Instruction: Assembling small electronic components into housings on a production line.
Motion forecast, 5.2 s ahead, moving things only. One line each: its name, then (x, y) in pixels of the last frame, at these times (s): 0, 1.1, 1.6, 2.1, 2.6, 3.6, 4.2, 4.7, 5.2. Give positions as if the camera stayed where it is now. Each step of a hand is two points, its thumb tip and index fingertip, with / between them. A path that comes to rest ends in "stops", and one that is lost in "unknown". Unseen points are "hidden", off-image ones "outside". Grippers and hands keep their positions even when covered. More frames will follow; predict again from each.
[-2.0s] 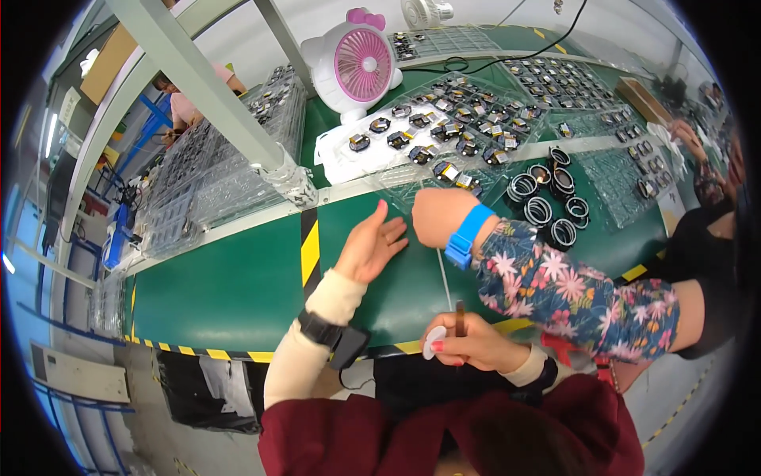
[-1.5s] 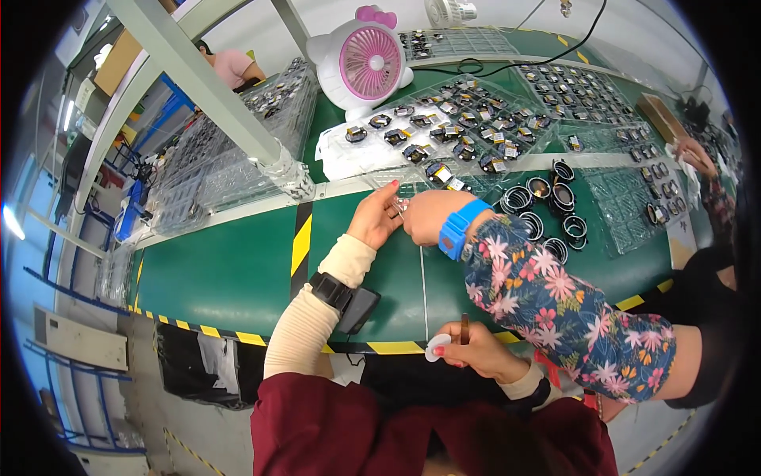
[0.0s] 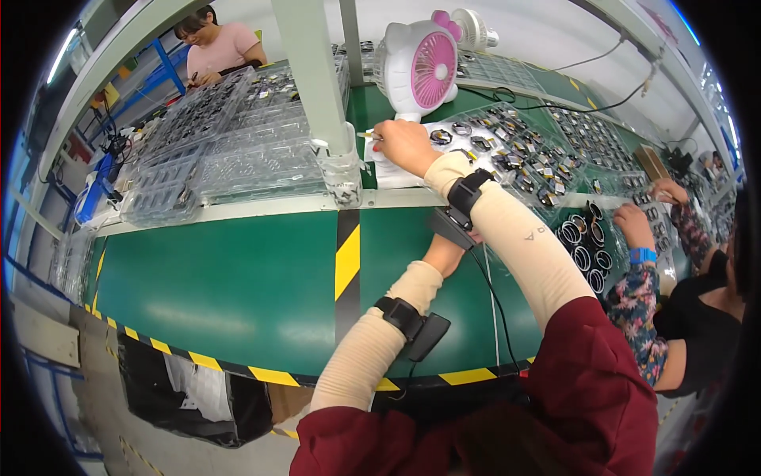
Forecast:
metal tweezers with yellow band: (369, 136) (428, 183) (406, 345) (426, 345) (467, 275) (459, 336) (512, 294) (500, 301) (498, 309)
clear plastic tray of modules: (511, 173) (511, 173) (511, 173) (511, 173) (511, 173) (511, 173) (511, 173) (511, 173) (488, 171)
round black electronic module with silver battery: hidden hidden hidden hidden hidden (504, 246) (504, 246) (504, 246) (446, 213)
round black electronic module with silver battery: (521, 219) (521, 219) (521, 219) (521, 219) (521, 219) (521, 219) (521, 219) (521, 219) (484, 205)
left hand: (475, 221)/(475, 208) (442, 221)/(443, 209) (343, 332)/(349, 318) (169, 387)/(166, 382) (192, 383)/(194, 383) (194, 384)/(191, 386) (144, 379)/(140, 374) (452, 242)/(442, 241) (415, 194)/(387, 179)
right hand: (378, 150)/(382, 142) (417, 186)/(423, 174) (408, 336)/(410, 321) (430, 334)/(427, 324) (486, 275)/(489, 265) (460, 328)/(463, 316) (514, 301)/(521, 289) (502, 312)/(508, 300) (501, 316)/(505, 308)

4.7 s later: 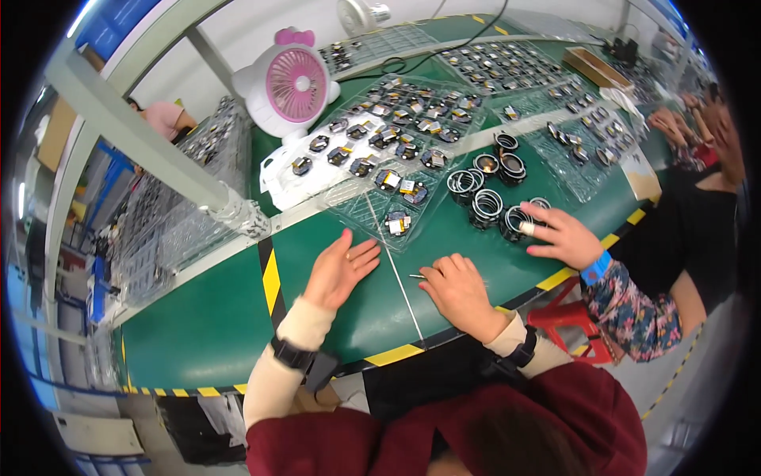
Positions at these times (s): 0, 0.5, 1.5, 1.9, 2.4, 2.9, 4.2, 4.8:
metal tweezers with yellow band: (420, 276) (419, 284) (409, 265) (435, 268) stops
clear plastic tray of modules: (398, 161) (376, 152) (384, 158) stops
round black electronic module with silver battery: (398, 221) (341, 210) (345, 220) (347, 224) (350, 225) (364, 235) (327, 233) (370, 213)
round black electronic module with silver battery: (413, 190) (375, 188) (376, 201) stops
left hand: (348, 236)/(355, 235) (309, 205)/(292, 199) (373, 209)/(374, 198) (330, 248)/(329, 241) (348, 230)/(340, 216) (362, 240)/(364, 227) (308, 231)/(329, 230) (323, 241)/(336, 227)
right hand: (428, 286)/(428, 272) (429, 290)/(428, 281) (420, 276)/(416, 259) (430, 326)/(423, 314) (432, 324)/(426, 317) (389, 246)/(386, 229) (357, 217)/(354, 213) (390, 211)/(397, 176)

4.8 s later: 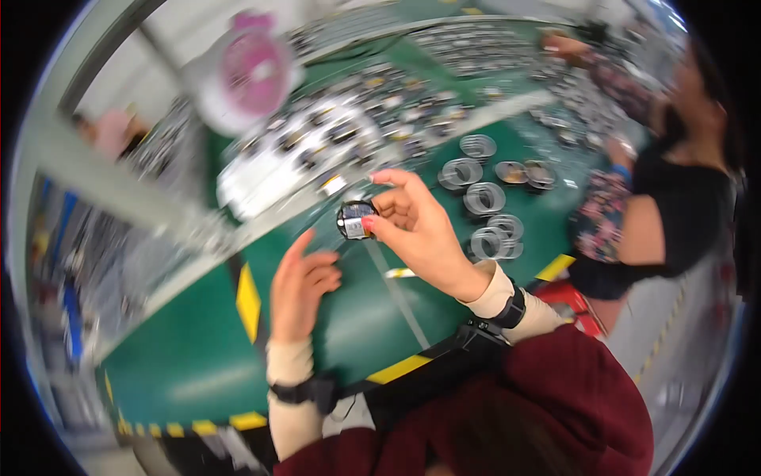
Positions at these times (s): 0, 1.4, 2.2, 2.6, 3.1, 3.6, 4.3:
metal tweezers with yellow band: (405, 273) (405, 273) (405, 273) (405, 273) (406, 234) (416, 223) hidden
left hand: (301, 255)/(313, 234) (364, 282)/(364, 274) (314, 228)/(311, 228) (322, 228)/(322, 217) (389, 261)/(386, 244) (406, 240)/(411, 223) (339, 245)/(358, 228)
right hand: (380, 215)/(385, 172) (396, 307)/(374, 282) (427, 308)/(412, 298) (477, 288)/(476, 278) unknown

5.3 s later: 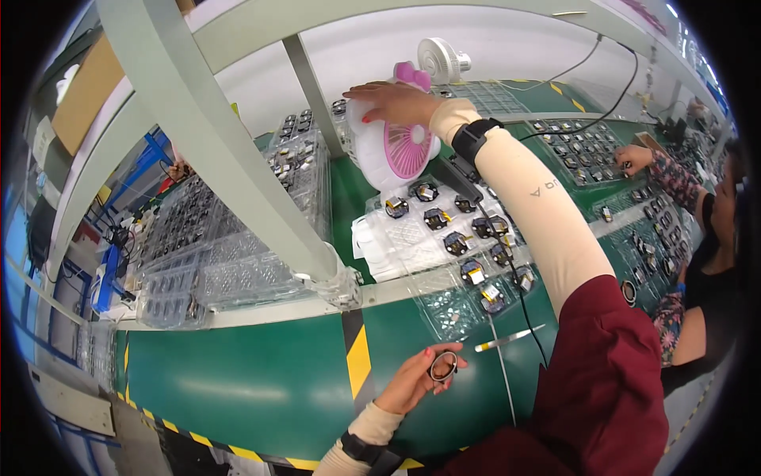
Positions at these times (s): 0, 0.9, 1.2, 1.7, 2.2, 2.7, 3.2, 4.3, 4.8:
black and silver ring housing: (444, 365) (440, 362) (439, 359) (437, 352) (456, 358) (468, 339) (458, 344) (466, 346) (466, 344)
pink and white desk fan: (396, 138) (379, 142) (374, 138) (382, 137) (391, 139) stops
left hand: (429, 347)/(459, 347) (427, 346)/(454, 342) (425, 342)/(453, 340) (411, 331)/(452, 333) (428, 333)/(470, 333) (449, 337)/(465, 309) (442, 339)/(459, 320) (465, 363)/(461, 324) (465, 358)/(461, 320)
right hand: (363, 114)/(349, 93) (342, 107)/(339, 100) (338, 103)/(336, 95) (375, 125)/(376, 113) (475, 368)/(472, 358) (476, 331)/(474, 319) (476, 346)/(472, 338) (468, 352)/(460, 345) (469, 350)/(461, 344)

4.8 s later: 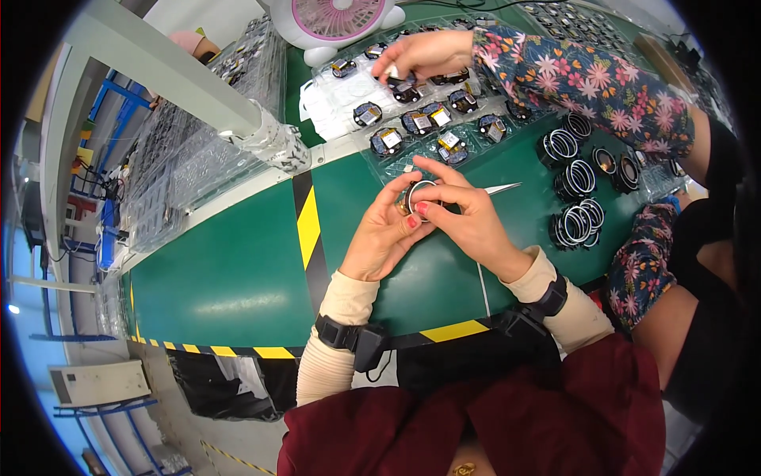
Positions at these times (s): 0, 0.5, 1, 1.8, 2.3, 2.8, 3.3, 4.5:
black and silver ring housing: (422, 200) (421, 199) (423, 201) (422, 199) (419, 198) (418, 198) (420, 200) (376, 176)
left hand: (418, 215)/(417, 172) (414, 213)/(416, 169) (413, 215)/(417, 171) (416, 218)/(416, 174) (416, 217)/(413, 172) (410, 219)/(409, 171) (411, 222)/(411, 174) (345, 176)/(374, 150)
right hand: (427, 208)/(416, 200) (425, 215)/(414, 206) (424, 214)/(417, 210) (423, 215)/(423, 213) (425, 212)/(424, 208) (422, 216)/(416, 210) (421, 218)/(420, 215) (484, 162)/(484, 162)

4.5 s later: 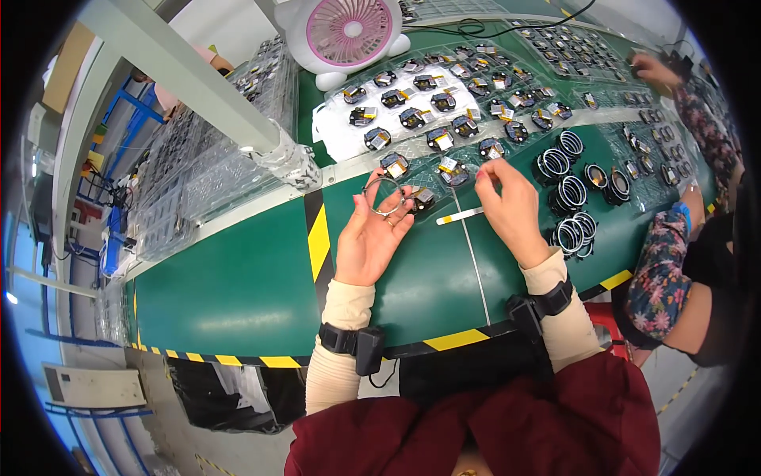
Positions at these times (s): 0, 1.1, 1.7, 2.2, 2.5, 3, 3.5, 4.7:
round black electronic module with silver battery: (452, 170) (448, 165) (427, 201) (429, 204) (437, 211) (417, 195) (424, 197) (430, 211)
black and silver ring housing: (383, 195) (371, 235) (395, 219) (395, 218) (407, 224) (401, 223) (406, 225) (396, 220)
left hand: (354, 194)/(381, 171) (384, 224)/(394, 220) (400, 197)/(409, 191) (419, 211)/(419, 204) (426, 219)/(425, 213) (410, 203)/(411, 201) (417, 206)/(415, 202) (418, 213)/(415, 200)
right hand: (481, 182)/(482, 181) (448, 172)/(453, 155) (439, 208)/(429, 179) (439, 209)/(434, 180) (436, 208)/(430, 191) (438, 205)/(433, 200) (445, 197)/(442, 181) (442, 201)/(435, 207)

